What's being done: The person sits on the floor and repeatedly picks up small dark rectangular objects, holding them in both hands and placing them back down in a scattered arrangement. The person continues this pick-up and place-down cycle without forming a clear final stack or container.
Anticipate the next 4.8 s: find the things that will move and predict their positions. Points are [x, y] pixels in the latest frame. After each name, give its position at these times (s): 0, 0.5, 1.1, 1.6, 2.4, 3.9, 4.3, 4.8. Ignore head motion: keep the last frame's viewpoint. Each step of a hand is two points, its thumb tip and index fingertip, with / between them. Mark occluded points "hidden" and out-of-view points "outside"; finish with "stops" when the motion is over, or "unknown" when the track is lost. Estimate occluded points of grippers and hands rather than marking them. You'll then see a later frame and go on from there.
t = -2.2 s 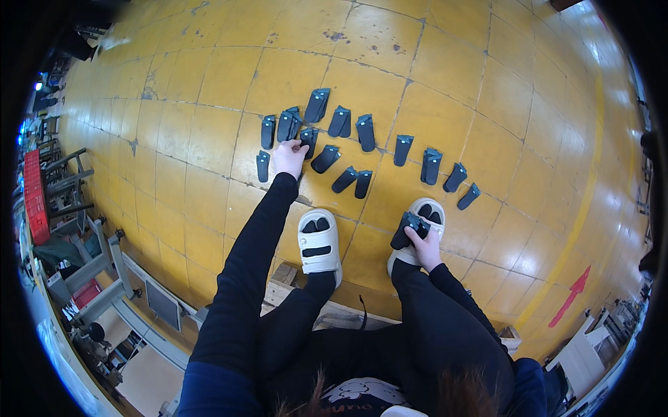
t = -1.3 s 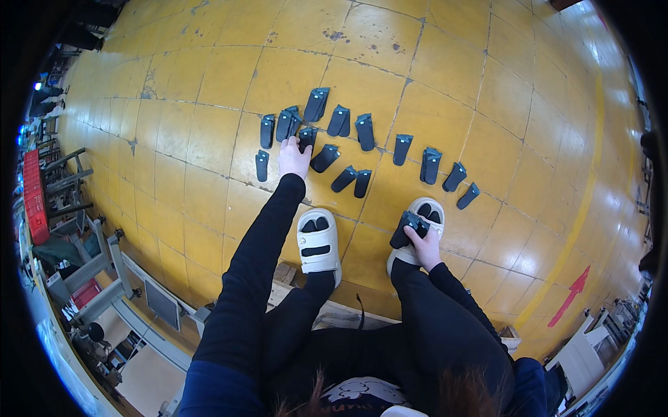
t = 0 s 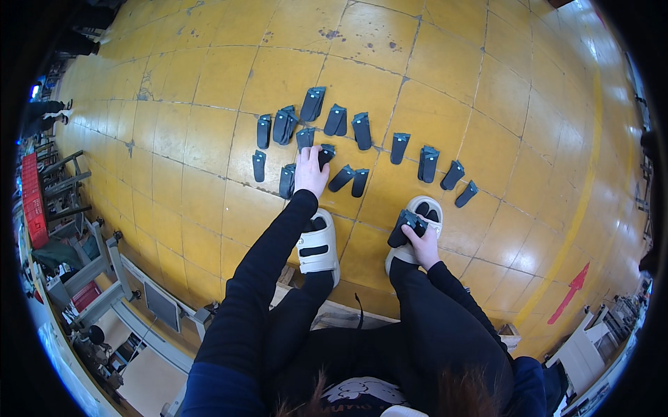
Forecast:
bundle of dark fabric pieces: [406, 228] [405, 228] [405, 228] [406, 228] [343, 228] [326, 237] [325, 237] [318, 235]
left hand: [326, 165]/[319, 149] [310, 148]/[296, 141] [313, 149]/[298, 140] [306, 149]/[299, 137] [344, 232]/[354, 209] [330, 228]/[345, 225] [328, 227]/[344, 224] [324, 229]/[329, 223]
right hand: [404, 226]/[406, 220] [405, 227]/[407, 220] [404, 227]/[407, 218] [404, 227]/[407, 219] [348, 229]/[340, 217] [354, 228]/[346, 211] [354, 229]/[346, 215] [348, 243]/[347, 243]

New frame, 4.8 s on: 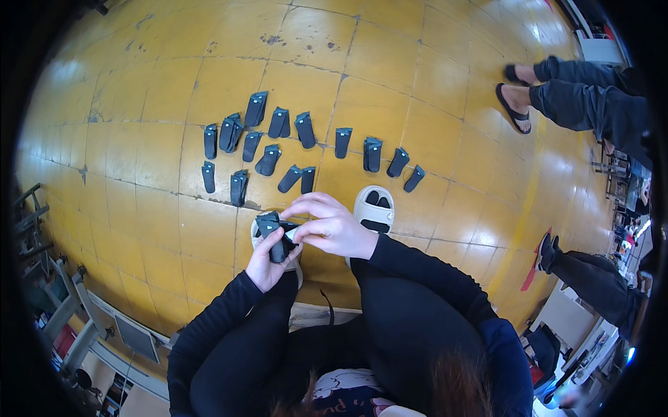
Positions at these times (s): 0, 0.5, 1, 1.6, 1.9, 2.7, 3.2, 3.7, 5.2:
bundle of dark fabric pieces: [272, 236] [274, 235] [276, 235] [272, 233] [270, 234] [259, 234] stops
dark fabric piece: [290, 234] [293, 230] [296, 226] [297, 221] [296, 222] [308, 190] stops
left hand: [278, 229]/[282, 223] [284, 236]/[283, 227] [287, 230]/[285, 226] [289, 228]/[280, 224] [285, 227]/[278, 224] [273, 227]/[267, 225] stops
right hand: [303, 237]/[302, 237] [300, 254]/[298, 254] [304, 227]/[303, 219] [311, 221]/[312, 217] [312, 223]/[311, 221] [314, 187]/[313, 184] [325, 185]/[322, 179] [307, 190]/[305, 182] [307, 187]/[304, 181]

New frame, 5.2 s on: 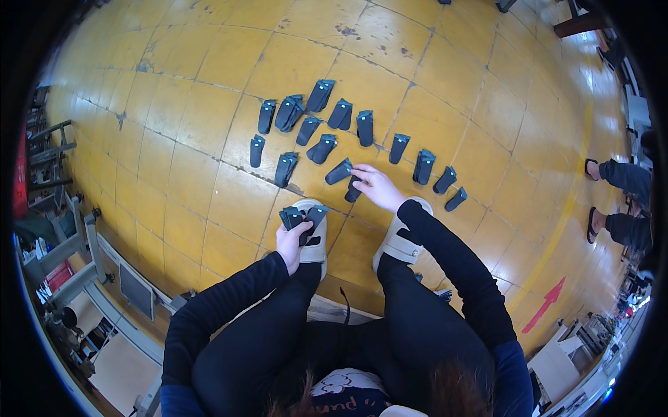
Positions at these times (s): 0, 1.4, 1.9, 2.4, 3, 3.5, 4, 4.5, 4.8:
bundle of dark fabric pieces: [295, 223] [311, 225] [320, 230] [317, 229] [329, 232] [330, 226] [336, 222] [337, 231] [342, 228]
dark fabric piece: [354, 191] [372, 195] stops
dark fabric piece: [315, 217] [337, 220] [349, 218] [346, 219] [351, 207] [342, 218] hidden hidden hidden
left hand: [310, 223]/[305, 217] [328, 233]/[326, 225] [331, 245]/[335, 229] [329, 242]/[333, 228] [337, 234]/[344, 206] [339, 229]/[335, 198] [346, 233]/[348, 208] [330, 216]/[343, 207] [330, 221]/[348, 213]
right hand: [354, 183]/[352, 177] [348, 217]/[351, 218] [360, 216]/[363, 217] [359, 218]/[361, 220] [361, 207]/[356, 209] [344, 221]/[340, 223] [352, 206]/[345, 202] [341, 222]/[336, 209] [348, 218]/[338, 205]

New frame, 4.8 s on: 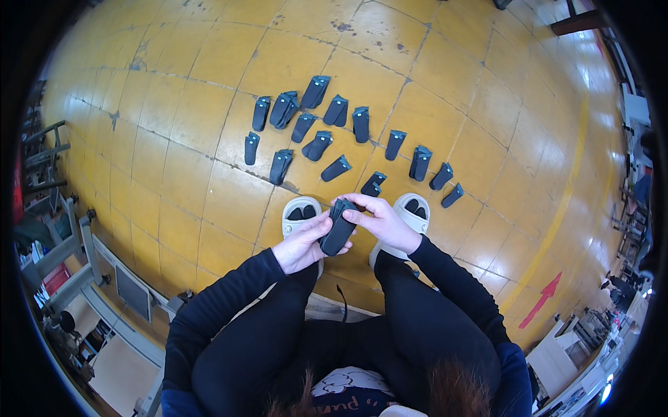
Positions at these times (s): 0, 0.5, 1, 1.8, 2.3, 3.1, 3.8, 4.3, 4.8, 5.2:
bundle of dark fabric pieces: [339, 226] [333, 215] [333, 219] [341, 218] [348, 211] [351, 210] [351, 206] [336, 200] [333, 208] [329, 209]
dark fabric piece: hidden hidden hidden [321, 216] [270, 175] [250, 150] stops
left hand: [328, 219]/[345, 211] [325, 207]/[335, 190] [322, 207]/[333, 194] [326, 214]/[335, 205] [268, 177]/[269, 168] [270, 167]/[267, 156] [283, 180]/[281, 165] [329, 201]/[343, 190] [327, 205]/[340, 201] [322, 205]/[335, 201]
right hand: [345, 215]/[336, 202] [346, 217]/[342, 190] [340, 221]/[339, 192] [346, 218]/[343, 199] [353, 206]/[350, 196] [359, 204]/[355, 194] [358, 204]/[353, 190] [352, 207]/[356, 180] [351, 211]/[356, 204] [347, 217]/[351, 212]

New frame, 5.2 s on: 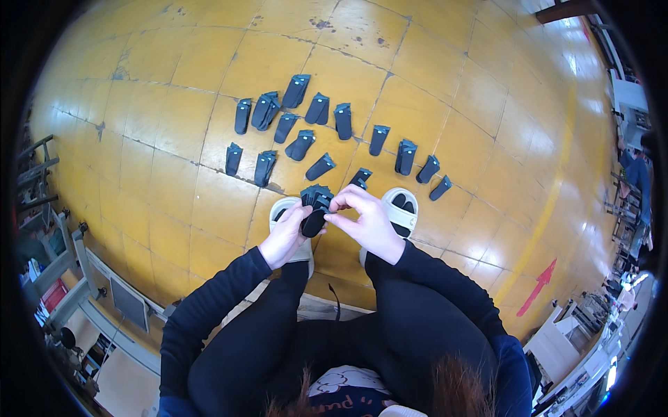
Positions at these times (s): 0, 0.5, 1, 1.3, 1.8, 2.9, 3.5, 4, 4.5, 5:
bundle of dark fabric pieces: [314, 208] [296, 199] [308, 208] [288, 193] [284, 108] [311, 193] [299, 204] [306, 213] [309, 215] [266, 196]
dark fabric piece: [315, 220] [325, 209] [343, 185] [316, 168] [298, 90] stops
dark fabric piece: hidden hidden hidden hidden hidden hidden [334, 194] [335, 185] [332, 187] [274, 175]
left hand: [307, 205]/[320, 200] [302, 205]/[312, 191] [307, 222]/[323, 198] [291, 199]/[303, 182] [288, 108]/[285, 105] [310, 188]/[321, 181] [304, 207]/[317, 191] [314, 218]/[324, 198] [314, 217]/[323, 201] [273, 192]/[274, 189]
right hand: [333, 216]/[336, 211] [343, 207]/[346, 199] [359, 180]/[358, 172] [378, 200]/[376, 195] [378, 226]/[376, 224] [328, 204]/[325, 184] [347, 192]/[350, 186] [355, 196]/[355, 174] [342, 214]/[334, 191] [369, 221]/[374, 220]

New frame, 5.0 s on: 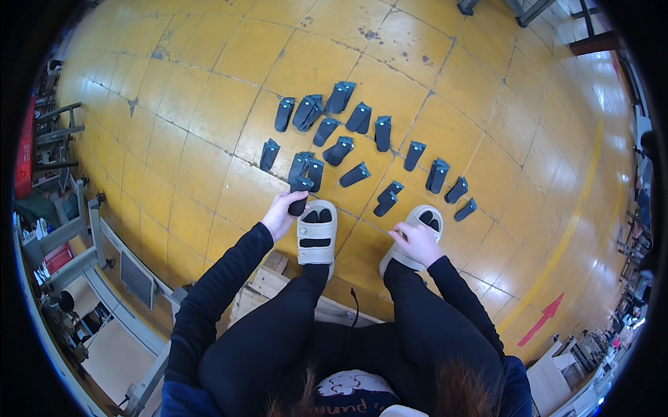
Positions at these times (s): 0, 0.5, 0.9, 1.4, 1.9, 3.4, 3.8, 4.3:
bundle of dark fabric pieces: [300, 195] [308, 167] [313, 143] [325, 168] [349, 195] [353, 208] [311, 147] [342, 178]
dark fabric piece: [313, 175] [324, 149] [327, 133] [330, 131] [330, 131] [330, 131] hidden hidden
dark fabric piece: hidden hidden hidden hidden hidden [387, 192] [329, 132] [328, 131]
left hand: [307, 191]/[308, 189] [314, 164]/[315, 163] [323, 143]/[321, 144] [316, 156]/[332, 160] [356, 196]/[365, 187] [360, 217]/[371, 200] [319, 149]/[318, 149] [337, 162]/[352, 168]
right hand: [396, 233]/[401, 233] [402, 232]/[407, 235] [401, 233]/[406, 235] [392, 226]/[396, 225] [370, 205]/[370, 193] [394, 196]/[399, 186] [391, 206]/[394, 190] [386, 205]/[387, 191]

